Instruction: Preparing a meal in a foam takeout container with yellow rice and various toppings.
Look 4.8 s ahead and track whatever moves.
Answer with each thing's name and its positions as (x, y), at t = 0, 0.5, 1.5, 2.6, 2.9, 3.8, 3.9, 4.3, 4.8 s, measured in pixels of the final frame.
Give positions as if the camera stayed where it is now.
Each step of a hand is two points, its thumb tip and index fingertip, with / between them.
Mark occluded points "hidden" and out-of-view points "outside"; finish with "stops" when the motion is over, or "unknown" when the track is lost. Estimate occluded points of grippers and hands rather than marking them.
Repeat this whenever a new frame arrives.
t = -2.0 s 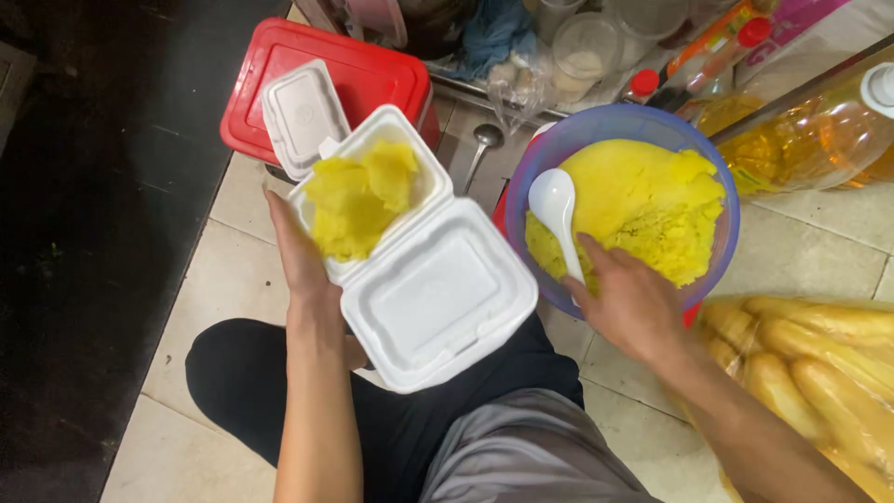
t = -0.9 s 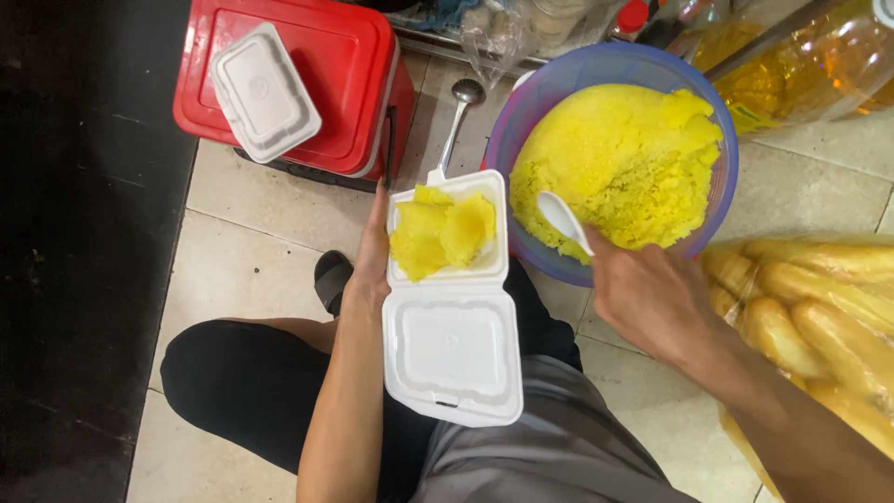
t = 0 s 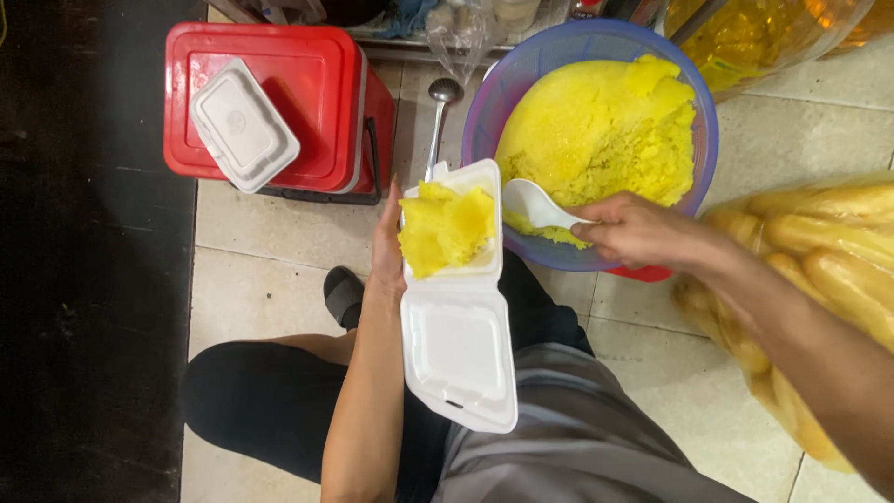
white foam takeout container: (454, 284) (442, 271) (477, 257) (310, 434) (272, 420) (198, 372) (130, 393) hidden hidden
white foam takeout container: (244, 126) (244, 126) (244, 126) (244, 126) (244, 126) (314, 341) (351, 331) (386, 358) outside
white plastic rice paddle: (539, 208) (546, 196) hidden (467, 385) stops
left hand: (394, 186)/(440, 186) (356, 195)/(405, 189) (326, 281)/(384, 231) outside/(294, 453) (260, 449)/(271, 410) (155, 407)/(197, 373) (24, 452)/(116, 379) unknown
right hand: (576, 232)/(560, 220) (595, 217)/(570, 218) (566, 295)/(551, 248) (305, 423)/(337, 317) (269, 398)/(283, 315) (347, 307)/(365, 281) (374, 307)/(388, 283) (434, 322)/(456, 288) outside/(459, 426)

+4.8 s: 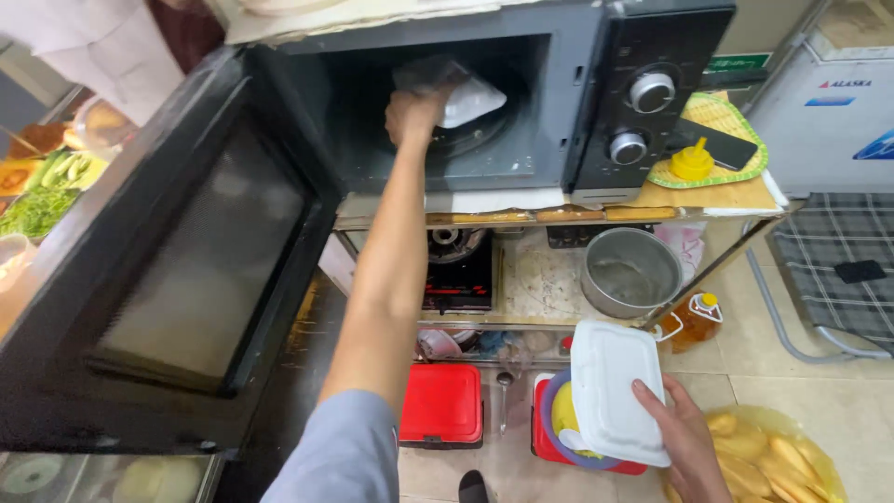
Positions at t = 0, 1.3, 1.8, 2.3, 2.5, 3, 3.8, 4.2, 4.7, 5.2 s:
white foam takeout container: (619, 391) (382, 399) (391, 376) (324, 437) (349, 395) (393, 357) (312, 276) (235, 255) (184, 302) (130, 330)
black microwave door: (182, 272) hidden hidden (554, 111) (548, 112) (548, 112) hidden hidden hidden hidden
metal pâté spoon: hidden hidden hidden hidden hidden hidden (141, 268) (141, 268) (142, 279) (142, 289)
left hand: (451, 86)/(414, 107) (342, 430)/(370, 396) (328, 415)/(350, 381) (318, 383)/(351, 369) (368, 332)/(397, 326) (358, 349)/(379, 330) (237, 309)/(267, 283) (163, 306)/(203, 269) (150, 306)/(177, 298) (130, 325)/(141, 338)
right hand: (634, 387)/(641, 376) (310, 234)/(287, 153) unknown

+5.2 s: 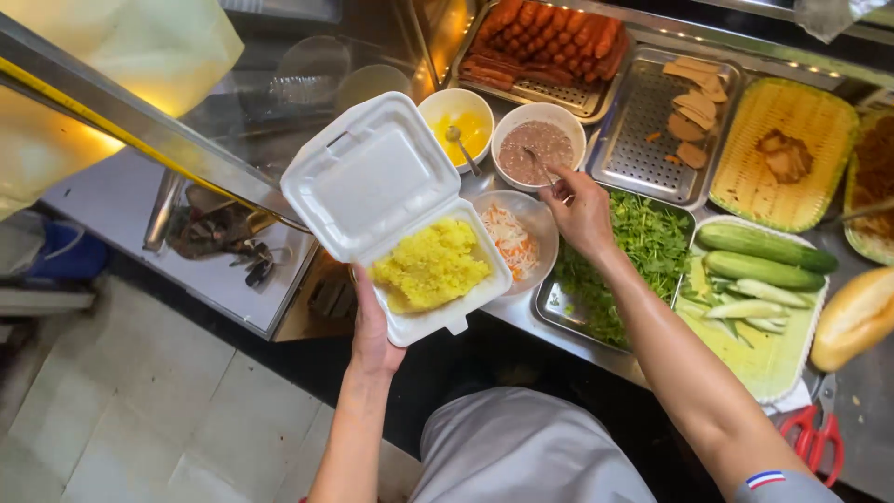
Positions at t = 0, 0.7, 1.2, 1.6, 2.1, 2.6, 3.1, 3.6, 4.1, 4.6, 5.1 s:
white foam takeout container: (398, 221) (407, 211) (419, 189) (443, 146) (439, 123) (433, 148) (425, 184) (523, 204) (747, 292) (836, 311) (832, 315)
metal pâté spoon: (539, 166) (532, 159) (552, 169) (544, 130) (535, 178) (560, 150) (569, 152) (587, 147) (605, 141) stops
red-handled scissors: (814, 430) (814, 430) (814, 430) (814, 430) (814, 430) (814, 430) (814, 430) (814, 430) (828, 409) outside outside
left hand: (355, 267)/(387, 236) (359, 255)/(391, 224) (379, 233)/(411, 207) (413, 196)/(440, 170) (404, 182)/(445, 149) (398, 212)/(440, 178) (376, 238)/(412, 208) (453, 222)/(491, 208) (677, 278)/(705, 286) (763, 308)/(789, 310) (785, 315)/(781, 304)
right hand: (542, 193)/(549, 166) (550, 163)/(544, 159) (579, 171)/(564, 169) (604, 171)/(587, 160) (603, 222)/(590, 204) (605, 169)/(594, 162) (614, 170)/(604, 163) (704, 277)/(720, 262) (793, 421)/(824, 420) (862, 491)/(873, 479) outside

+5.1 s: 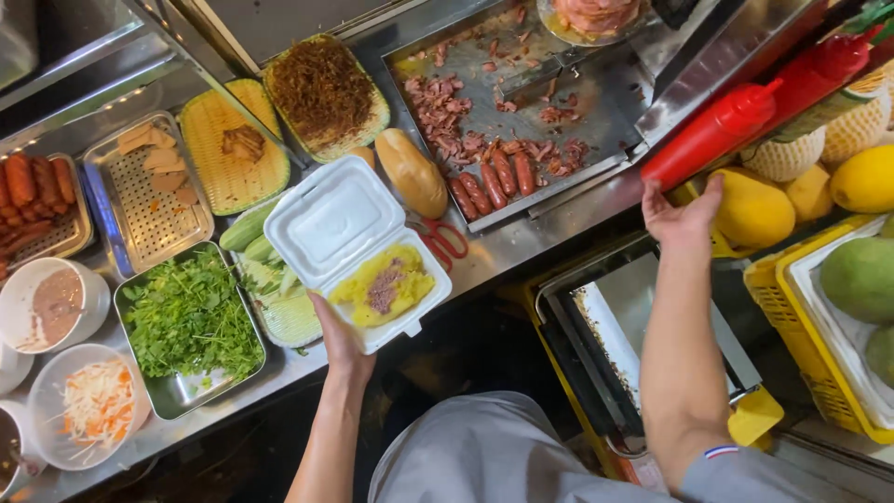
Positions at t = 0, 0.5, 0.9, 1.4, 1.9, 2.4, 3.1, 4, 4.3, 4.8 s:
white foam takeout container: (358, 251) (389, 240) (375, 259) (375, 271) (364, 277) (377, 263) (306, 286) (395, 253) (373, 261) (373, 261)
red-handled scissors: (440, 239) (440, 239) (440, 239) (440, 239) (440, 239) (440, 239) (440, 239) (515, 319) (471, 333) (417, 342)
red squeeze bottle: (710, 134) (594, 212) (431, 326) (436, 333) (481, 322) (563, 267) (676, 166) (637, 194) stops
thin cucumber strip: hidden hidden hidden hidden hidden hidden hidden hidden (294, 289) (319, 285)
left hand: (311, 293)/(338, 268) (351, 276)/(384, 257) (350, 286)/(398, 268) (346, 292)/(392, 275) (333, 294)/(380, 274) (341, 285)/(390, 265) (269, 348)/(302, 307) (361, 275)/(392, 291) (282, 279)/(276, 277) (300, 307)/(298, 301)
right hand: (726, 171)/(659, 176) (646, 207)/(629, 168) (433, 344)/(446, 292) (439, 342)/(462, 306) (488, 338)/(517, 313) (574, 274)/(602, 235) (681, 181)/(636, 171) (558, 335)/(550, 303) (521, 343)/(515, 308) (479, 343)/(476, 299)

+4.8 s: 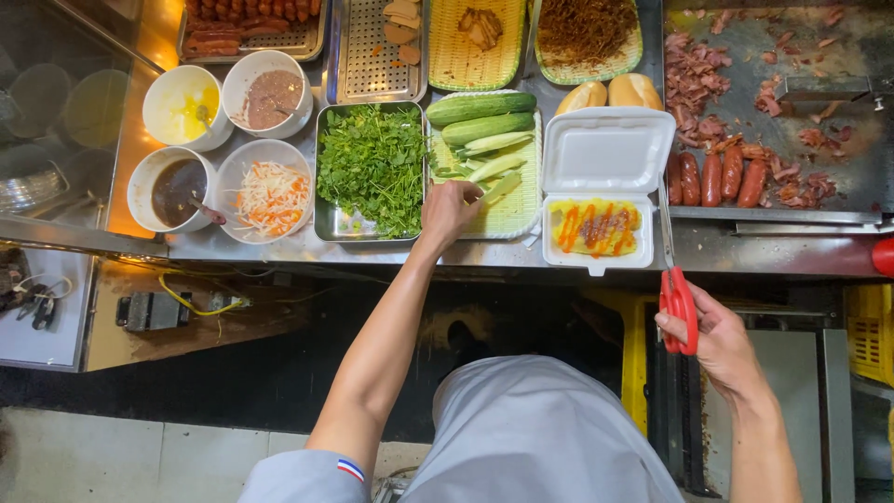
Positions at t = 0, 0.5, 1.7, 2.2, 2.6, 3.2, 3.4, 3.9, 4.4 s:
white foam takeout container: (603, 190) (603, 190) (603, 190) (603, 190) (610, 188) (353, 300) (293, 371) (148, 471) outside
red-handled scissors: (673, 284) (655, 283) (665, 304) (707, 282) (691, 235) (599, 243) (572, 241) hidden hidden
pale cucumber wedge: (496, 168) (496, 171) (590, 218) (588, 227) (592, 225) (383, 324) (333, 381) (226, 445) outside
left hand: (482, 203)/(480, 196) (472, 186)/(466, 178) (551, 224)/(556, 218) (549, 224)/(530, 230) (543, 200)/(560, 213) (328, 358)/(356, 316) (283, 427)/(308, 374) outside/(200, 452) outside
right hand: (661, 319)/(668, 277) (643, 320)/(651, 277) (650, 314)/(614, 314) (665, 287)/(673, 265) (640, 249)/(666, 216) (604, 258)/(605, 226) (576, 244)/(577, 224) (286, 271)/(276, 251) outside

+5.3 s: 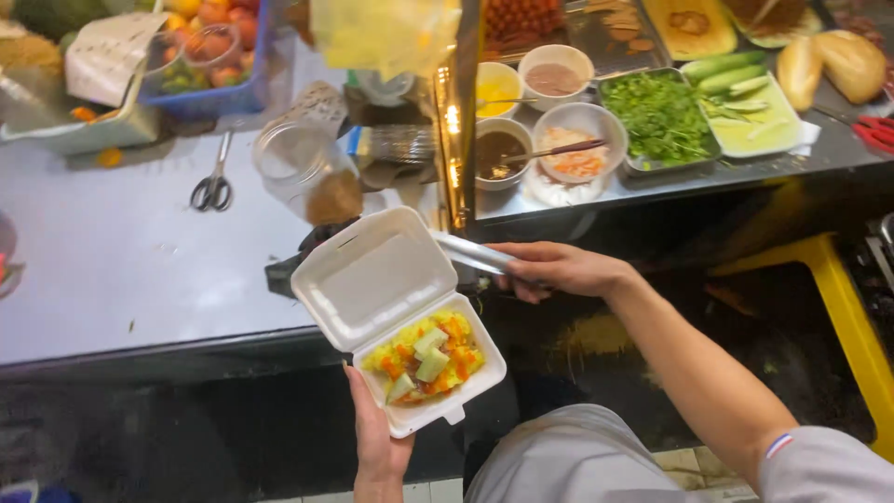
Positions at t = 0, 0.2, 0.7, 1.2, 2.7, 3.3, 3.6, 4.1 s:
white foam takeout container: (398, 319) (466, 271) (524, 185) (508, 167) (549, 124) (552, 107) (553, 94) (529, 111)
pale cucumber wedge: (423, 361) (477, 316) (546, 220) (534, 188) hidden hidden hidden hidden
metal tongs: (478, 256) (607, 180) (596, 136) (652, 100) (738, 83) (662, 58) (702, 19) (663, 8)
bunch of shredded pickled vegetables: hidden hidden (561, 142) (574, 100) (570, 153) (563, 142) (566, 126) (547, 126)
slice of pork roll: hidden hidden (682, 13) (682, 13) (682, 13) (623, 69) (624, 29) (547, 146)
left hand: (347, 371)/(382, 339) (411, 308)/(445, 287) (493, 228)/(508, 209) (487, 205)/(497, 187) (518, 163)/(535, 147) (537, 144)/(542, 131) (542, 129)/(538, 119) (520, 151)/(524, 135)
right hand: (513, 268)/(483, 249) (653, 224)/(623, 201) (616, 155)/(607, 135) (682, 119)/(670, 101) (767, 128)/(768, 93) (671, 72)/(669, 60) (728, 36)/(717, 22) (679, 29)/(664, 7)

